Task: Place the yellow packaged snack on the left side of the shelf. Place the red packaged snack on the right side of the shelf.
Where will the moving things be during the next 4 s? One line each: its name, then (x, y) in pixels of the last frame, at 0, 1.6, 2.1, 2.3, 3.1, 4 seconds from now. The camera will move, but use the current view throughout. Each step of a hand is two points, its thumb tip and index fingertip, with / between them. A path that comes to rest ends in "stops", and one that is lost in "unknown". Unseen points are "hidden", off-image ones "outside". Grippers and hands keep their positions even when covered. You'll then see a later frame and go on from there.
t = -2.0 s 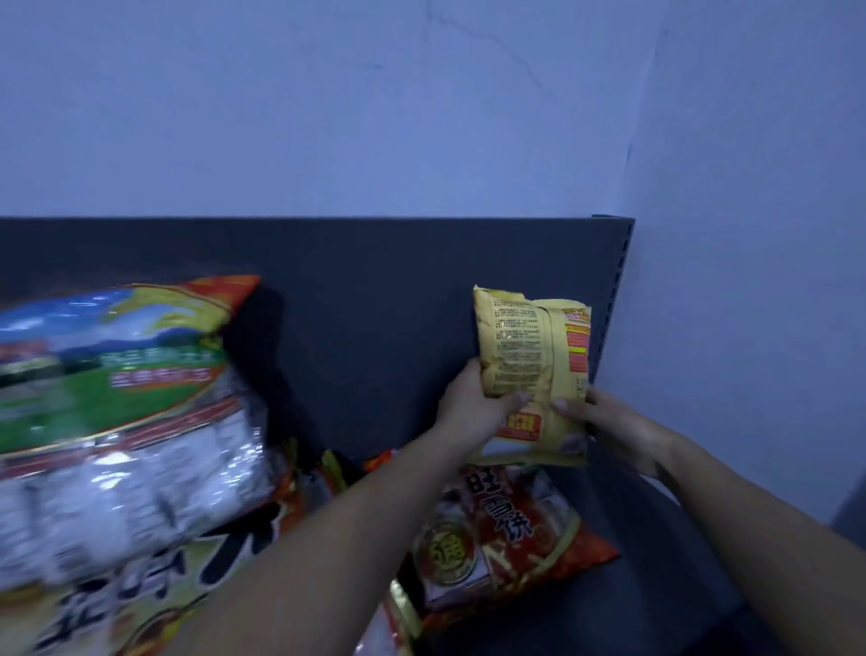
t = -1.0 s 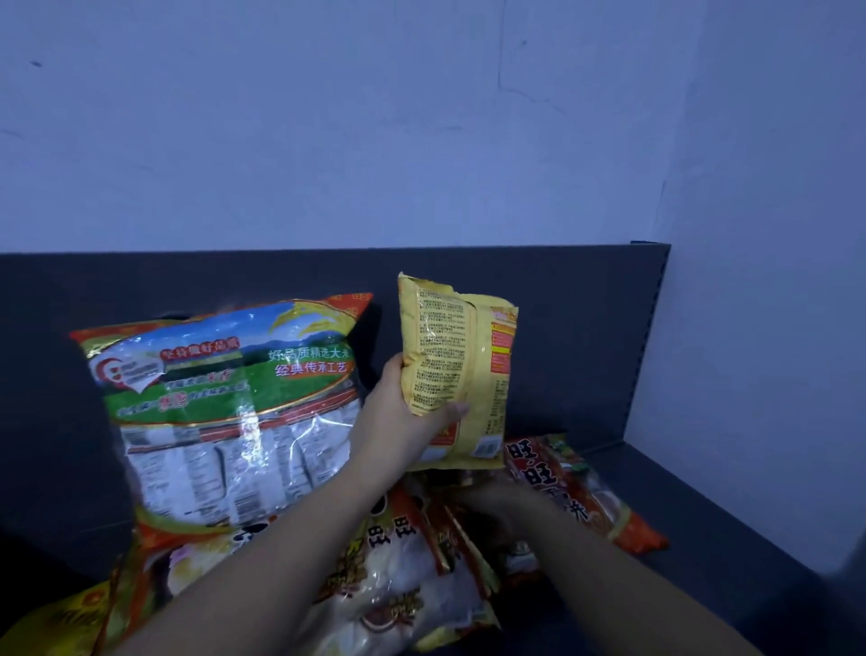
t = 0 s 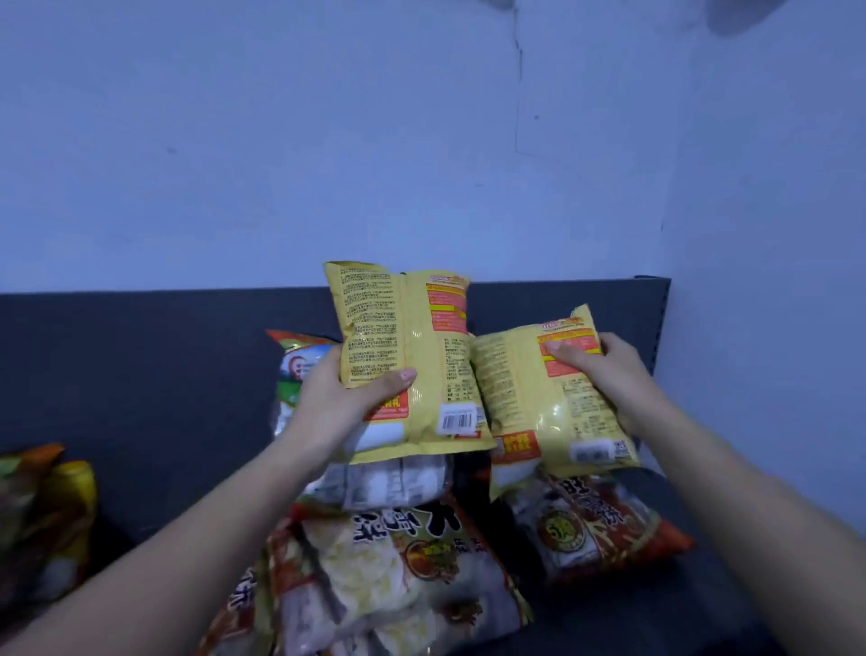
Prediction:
yellow chip bag: (406, 358) outside outside outside outside hidden
yellow chip bag: (552, 399) outside outside outside outside hidden
red rice cracker bag with green and blue back: (345, 440) (345, 440) (345, 440) (345, 440) (345, 440) (469, 442)
left hand: (412, 375)/(391, 348) outside outside outside outside (439, 478)/(416, 433)
right hand: (546, 344)/(563, 343) outside outside outside outside (563, 524)/(560, 522)

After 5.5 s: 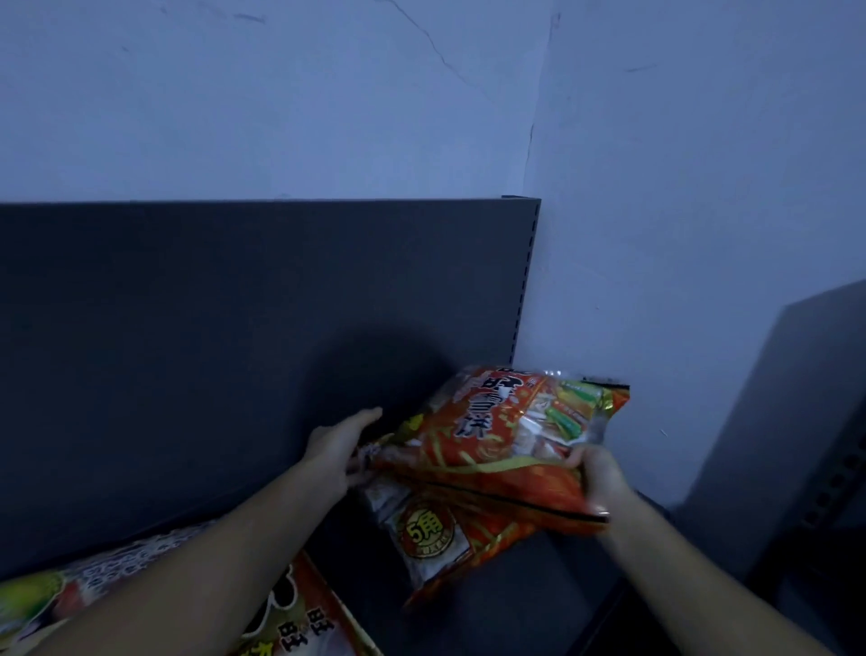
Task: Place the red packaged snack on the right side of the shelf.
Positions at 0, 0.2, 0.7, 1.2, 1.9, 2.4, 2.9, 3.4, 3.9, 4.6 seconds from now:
red rice cracker bag: (440, 534) (457, 531) (499, 524) (532, 464) (530, 477) stops
red rice cracker bag with green and blue back: (501, 440) (506, 465) (442, 478) (516, 424) (515, 435) stops
pair of white and red rice cracker bags: (189, 602) (189, 602) (189, 602) (189, 602) (189, 602) outside outside (248, 644) (435, 592) (440, 547)
left hand: (392, 410)/(373, 424) (408, 433)/(396, 456) unknown

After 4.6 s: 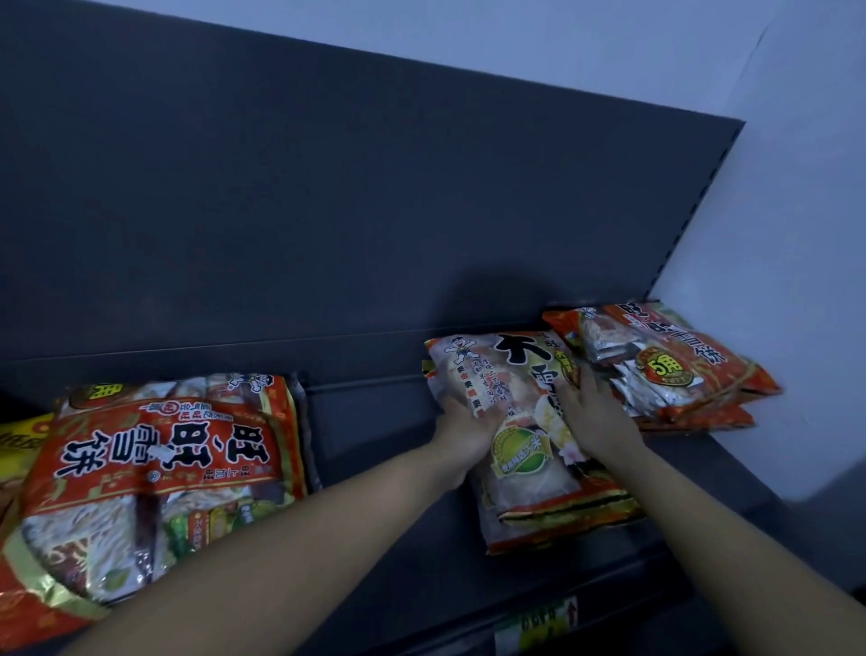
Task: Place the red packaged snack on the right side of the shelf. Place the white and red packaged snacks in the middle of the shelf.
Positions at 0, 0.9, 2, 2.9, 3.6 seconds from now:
pair of white and red rice cracker bags: (530, 430) (539, 394) stops
red rice cracker bag: (162, 480) (156, 498) (375, 439) (705, 304) hidden
left hand: (502, 396)/(456, 394) (148, 431)/(101, 394) (249, 488)/(319, 416) (665, 325)/(649, 315) (476, 363)/(484, 341)
right hand: (555, 382)/(576, 367) (274, 481)/(309, 466) (575, 277)/(595, 252) (679, 280)/(692, 287) (531, 267)/(527, 262)

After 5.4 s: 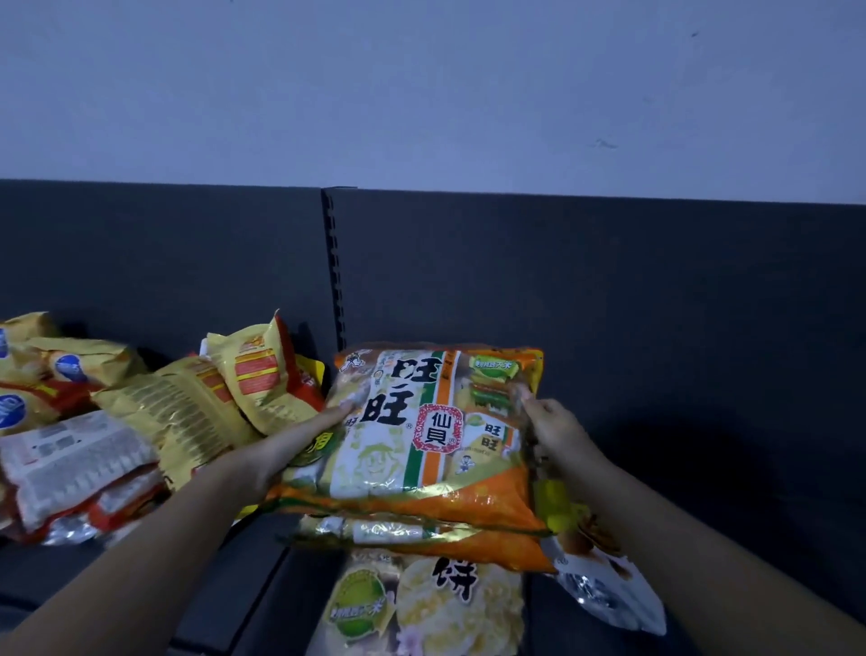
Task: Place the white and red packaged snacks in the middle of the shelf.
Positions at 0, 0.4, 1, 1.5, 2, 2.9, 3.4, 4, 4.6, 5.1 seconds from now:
pair of orange and white rice cracker bags: (417, 444) (504, 416) outside outside outside outside outside outside outside hidden
white and red rice cracker bag: (426, 602) (426, 602) (426, 602) (426, 602) (426, 602) (478, 552) outside outside outside hidden
right hand: (517, 387)/(513, 411) (589, 398)/(572, 417) outside outside (793, 459)/(774, 451) (503, 543)/(546, 506) outside outside outside (424, 451)/(414, 421)

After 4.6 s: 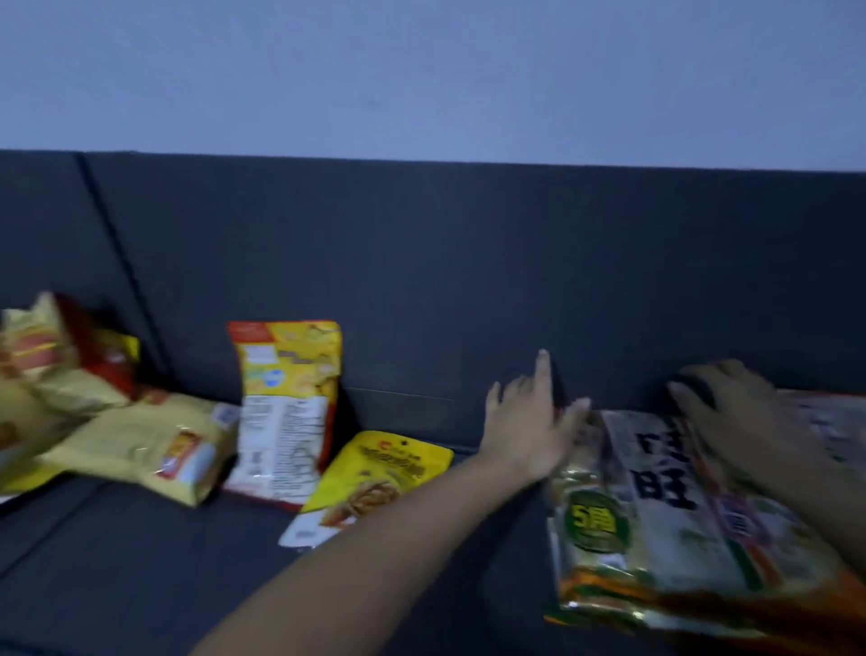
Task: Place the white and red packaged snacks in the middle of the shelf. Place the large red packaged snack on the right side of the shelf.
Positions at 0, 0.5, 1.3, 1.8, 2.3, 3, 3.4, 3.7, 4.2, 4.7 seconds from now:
left hand: (586, 395)/(540, 341) outside outside outside outside outside outside unknown
right hand: (674, 386)/(681, 378) (144, 425)/(153, 395) outside outside outside outside outside outside outside outside

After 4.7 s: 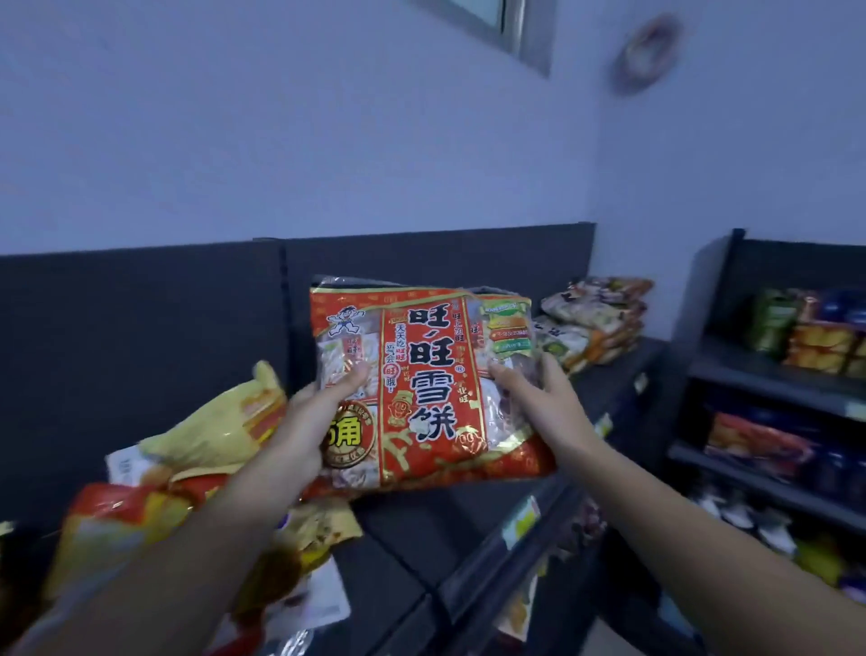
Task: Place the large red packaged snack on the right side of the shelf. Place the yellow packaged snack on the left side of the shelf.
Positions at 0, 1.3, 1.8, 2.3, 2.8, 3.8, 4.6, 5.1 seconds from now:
red rice cracker bag: (426, 385) (680, 309) (651, 279) (632, 265) (627, 265) (652, 260) hidden hidden
left hand: (371, 365)/(368, 373) (661, 304)/(622, 294) (639, 277)/(603, 275) (617, 264)/(591, 281) (623, 266)/(604, 263) (601, 320)/(556, 320) (537, 572)/(495, 597) outside
right hand: (490, 364)/(507, 354) (714, 304)/(725, 308) (679, 273)/(680, 269) (635, 261)/(638, 260) (626, 259)/(619, 258) (592, 305)/(574, 298) (503, 476)/(472, 473) outside

